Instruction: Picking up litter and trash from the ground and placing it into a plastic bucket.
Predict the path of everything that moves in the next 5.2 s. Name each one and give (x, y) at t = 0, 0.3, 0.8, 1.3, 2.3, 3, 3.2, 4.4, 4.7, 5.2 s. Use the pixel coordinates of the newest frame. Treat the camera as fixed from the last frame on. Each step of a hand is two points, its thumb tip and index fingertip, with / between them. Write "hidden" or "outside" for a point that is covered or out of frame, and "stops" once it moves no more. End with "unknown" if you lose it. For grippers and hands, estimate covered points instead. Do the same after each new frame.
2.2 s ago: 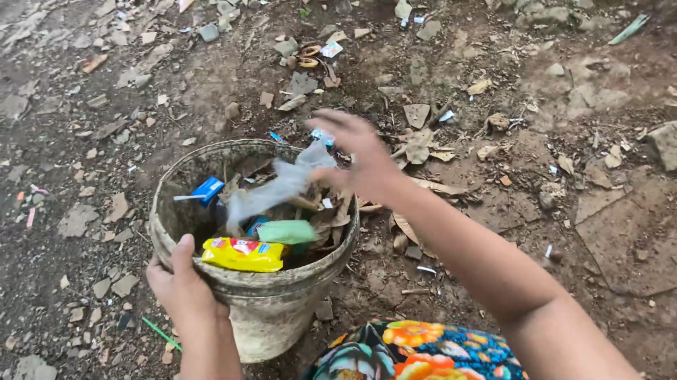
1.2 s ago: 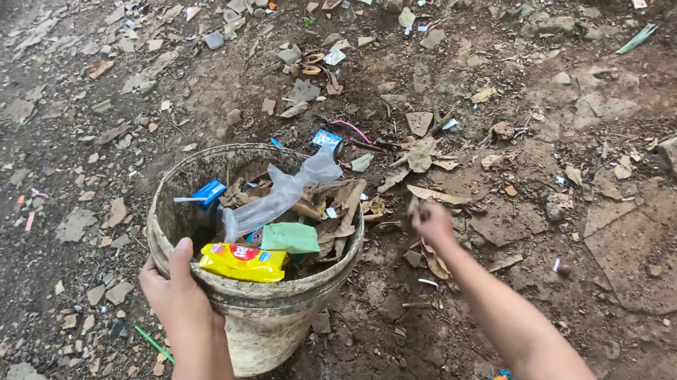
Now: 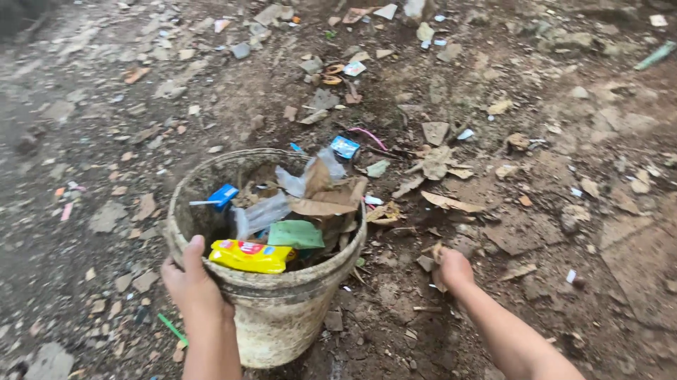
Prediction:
dirty white plastic bucket: (269, 253) (254, 262) (259, 273) (249, 261) (250, 244) stops
clear plastic bag: (277, 201) (265, 213) (213, 223) (214, 214) (216, 203) (215, 206) (209, 208) (222, 203) stops
broad brown dry leaf: (319, 207) (300, 234) (294, 244) (288, 253) (292, 237) (289, 249) (285, 244) (295, 237) stops
small brown dry leaf: (437, 252) (381, 196) hidden hidden hidden hidden hidden hidden hidden hidden
left hand: (192, 241)/(182, 240) (159, 276)/(162, 275) (171, 283)/(173, 277) (163, 268)/(170, 261) (165, 254)/(169, 257) (160, 256)/(172, 248) (157, 259)/(169, 250) (176, 247)/(178, 248) stops
right hand: (440, 262)/(436, 254) (392, 199)/(388, 185) (250, 275)/(228, 269) (361, 217)/(364, 208) (367, 252)/(361, 245) (309, 174)/(304, 140) (354, 236)/(353, 215) (311, 196)/(302, 162) (376, 264)/(365, 240) (385, 243)/(384, 250)

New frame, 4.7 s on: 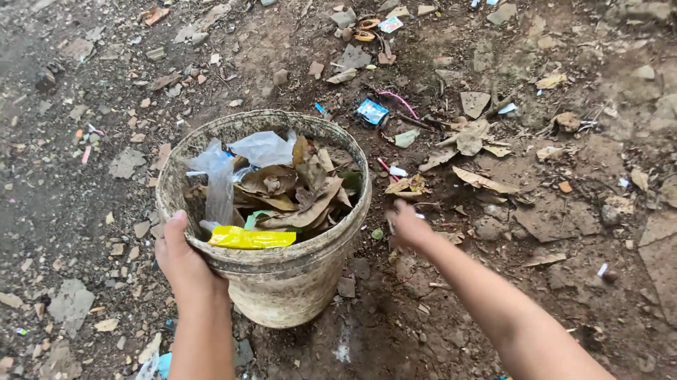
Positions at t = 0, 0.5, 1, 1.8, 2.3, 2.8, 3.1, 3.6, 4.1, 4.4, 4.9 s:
dirty white plastic bucket: (266, 216) (262, 219) (258, 217) (261, 213) (256, 219) (251, 216) (251, 220) (246, 223) (249, 222) (249, 220) (230, 225)
clear plastic bag: (231, 165) (228, 165) (228, 160) (229, 160) (225, 166) (223, 165) (224, 167) (220, 173) (221, 170) (225, 165) (208, 166)
broad brown dry leaf: (312, 211) (311, 213) (308, 214) (309, 212) (304, 210) (293, 216) (295, 217) (291, 219) (295, 216) (297, 211) hidden
crumpled yellow-brown leaf: (407, 187) (407, 187) (407, 187) (393, 230) (399, 113) hidden hidden hidden hidden hidden hidden
small silver wrapper: (419, 216) (419, 216) (419, 216) hidden hidden (318, 179) (327, 189) (322, 193) (324, 191) (329, 188) (323, 193)
left hand: (178, 217)/(184, 219) (173, 220)/(183, 216) (167, 219)/(175, 210) (167, 212)/(173, 208) (175, 216)/(172, 215) (172, 219)/(170, 215) (171, 221)/(172, 213) (168, 225)/(167, 216) (172, 221)/(169, 213) (175, 217)/(165, 222) (158, 228)/(155, 219)
right hand: (396, 240)/(386, 213) (408, 217)/(405, 224) (369, 145)/(369, 118) (401, 246)/(400, 226) (381, 135)/(389, 116) (410, 226)/(410, 205) (433, 254)/(427, 239) (429, 247)/(417, 236) (435, 279)/(422, 267) (435, 205)/(435, 204) (405, 162)/(402, 134)

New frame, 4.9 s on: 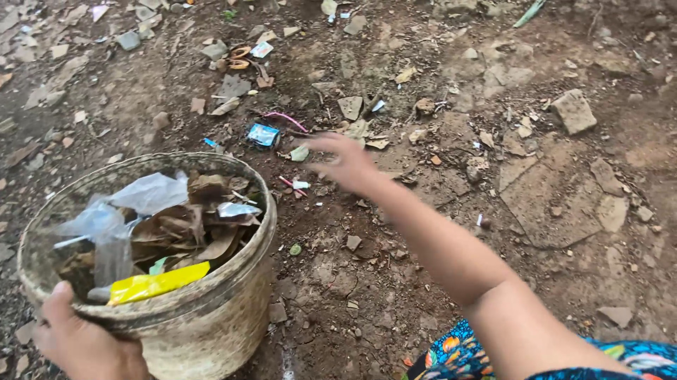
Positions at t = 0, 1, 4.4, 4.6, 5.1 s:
dirty white plastic bucket: (154, 269) (211, 260) hidden (167, 240) (167, 232)
clear plastic bag: (118, 213) (173, 198) hidden (140, 201) (137, 193)
small silver wrapper: (238, 210) (289, 201) hidden (251, 211) (249, 202)
left hand: (65, 289)/(61, 282) (129, 259)/(116, 257) unknown
right hand: (319, 171)/(311, 147) (332, 163)/(323, 141) (378, 162)/(373, 153) (286, 148)/(271, 136) (367, 207)/(358, 183)

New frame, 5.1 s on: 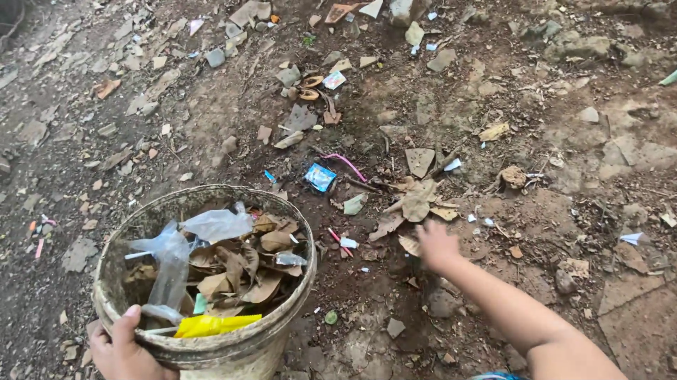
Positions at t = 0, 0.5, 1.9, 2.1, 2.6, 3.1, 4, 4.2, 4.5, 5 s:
dirty white plastic bucket: (206, 287) (198, 292) (195, 294) (202, 293) (201, 285) (212, 286) (200, 297) (197, 302) (197, 304) (203, 303)
clear plastic bag: (180, 245) (169, 248) (160, 252) (170, 252) (166, 244) (180, 246) (173, 254) (167, 260) stops
small silver wrapper: (290, 259) (284, 258) (285, 261) (290, 261) (290, 253) (304, 252) (288, 265) stops
long tan dry leaf: (410, 245) hidden (263, 239) (270, 241) (268, 232) (283, 231) (270, 243) (268, 245) (268, 245) (333, 224)
pale lobed dry leaf: (418, 198) (409, 193) (261, 207) (267, 207) (266, 200) (267, 205) (268, 213) (264, 215) (266, 212) (266, 220)
grey-brown dry leaf: (386, 226) (389, 223) (217, 284) (224, 283) (225, 275) (244, 268) (228, 286) (225, 287) (226, 288) (234, 277)
oval tan leaf: hidden hidden hidden hidden hidden hidden (325, 181) (307, 192) stops
small white scrap: (348, 243) (348, 243) (348, 243) (348, 243) (348, 243) (348, 243) (348, 243) (348, 243) (348, 243) (367, 246)
left hand: (129, 310)/(118, 303) (117, 319)/(105, 307) (102, 333)/(102, 324) (114, 327)/(114, 308) (112, 321)/(103, 315) (138, 308)/(119, 299) (130, 347)/(130, 344) (124, 350)/(123, 350) (108, 345)/(106, 344) (110, 339)/(108, 339)
right hand: (425, 256)/(416, 225) (425, 208)/(410, 182) (425, 201)/(417, 172) (425, 209)/(413, 178) (449, 183)/(443, 181) (318, 219)/(288, 161) (446, 262)/(444, 261) (438, 231)/(436, 231) (321, 228)/(309, 177) (394, 265)/(364, 248)

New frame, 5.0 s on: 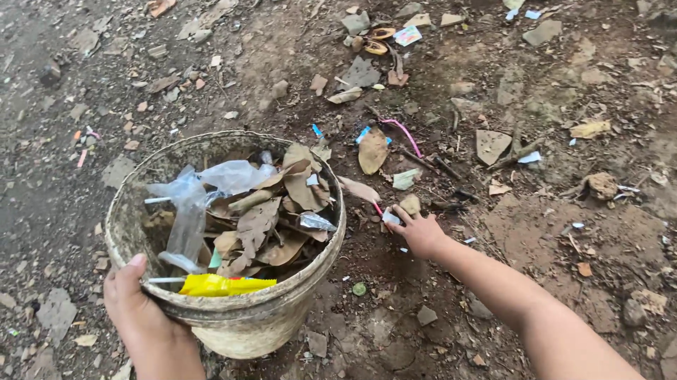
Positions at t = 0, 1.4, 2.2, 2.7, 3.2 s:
dirty white plastic bucket: (227, 243) (193, 259) (226, 253) (213, 250) (209, 250)
clear plastic bag: (197, 194) (136, 222) (189, 205) (179, 198) (178, 197)
small silver wrapper: (316, 222) (272, 234) (302, 223) stops
long tan dry leaf: (359, 190) (319, 199) (173, 220) (160, 241) (157, 236)
pale lobed dry leaf: (301, 169) (243, 176) (263, 173) (276, 171) (276, 171)
grey-brown dry leaf: (257, 225) (209, 246) (226, 238) (237, 233) (238, 232)
small white scrap: (390, 217) (262, 190) (292, 184) stops
left hand: (135, 261)/(133, 262) (78, 308)/(76, 293) (130, 282)/(123, 271) (114, 281)/(116, 280) (114, 277)/(114, 273)
right hand: (415, 241)/(387, 219) (337, 214)/(318, 202) (265, 156)/(251, 113) (387, 193)/(384, 168) (393, 183)/(390, 181)

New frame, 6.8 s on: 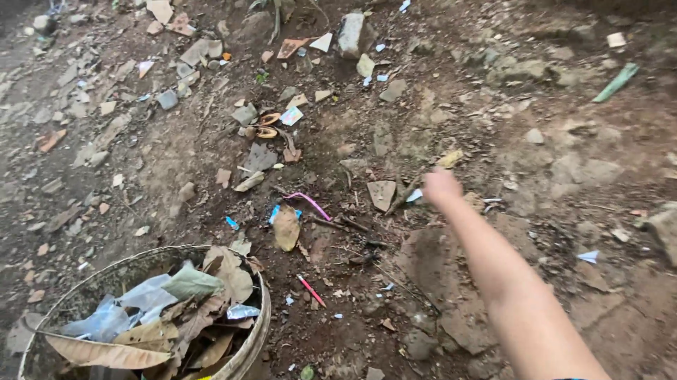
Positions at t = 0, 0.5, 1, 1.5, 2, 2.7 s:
clear plastic bag: hidden hidden hidden (61, 368) outside outside
small silver wrapper: hidden hidden hidden (211, 340) (186, 355) (181, 354)
pale lobed dry leaf: hidden hidden hidden (187, 304) (155, 318) (149, 318)
yellow dry leaf: (450, 159) (413, 180) (378, 200) (132, 347) (90, 379) outside
right hand: (419, 192)/(426, 185) (414, 209)/(406, 170) (380, 205)/(377, 202) (195, 281)/(174, 254) (284, 292)/(273, 265) (287, 258)/(287, 260)

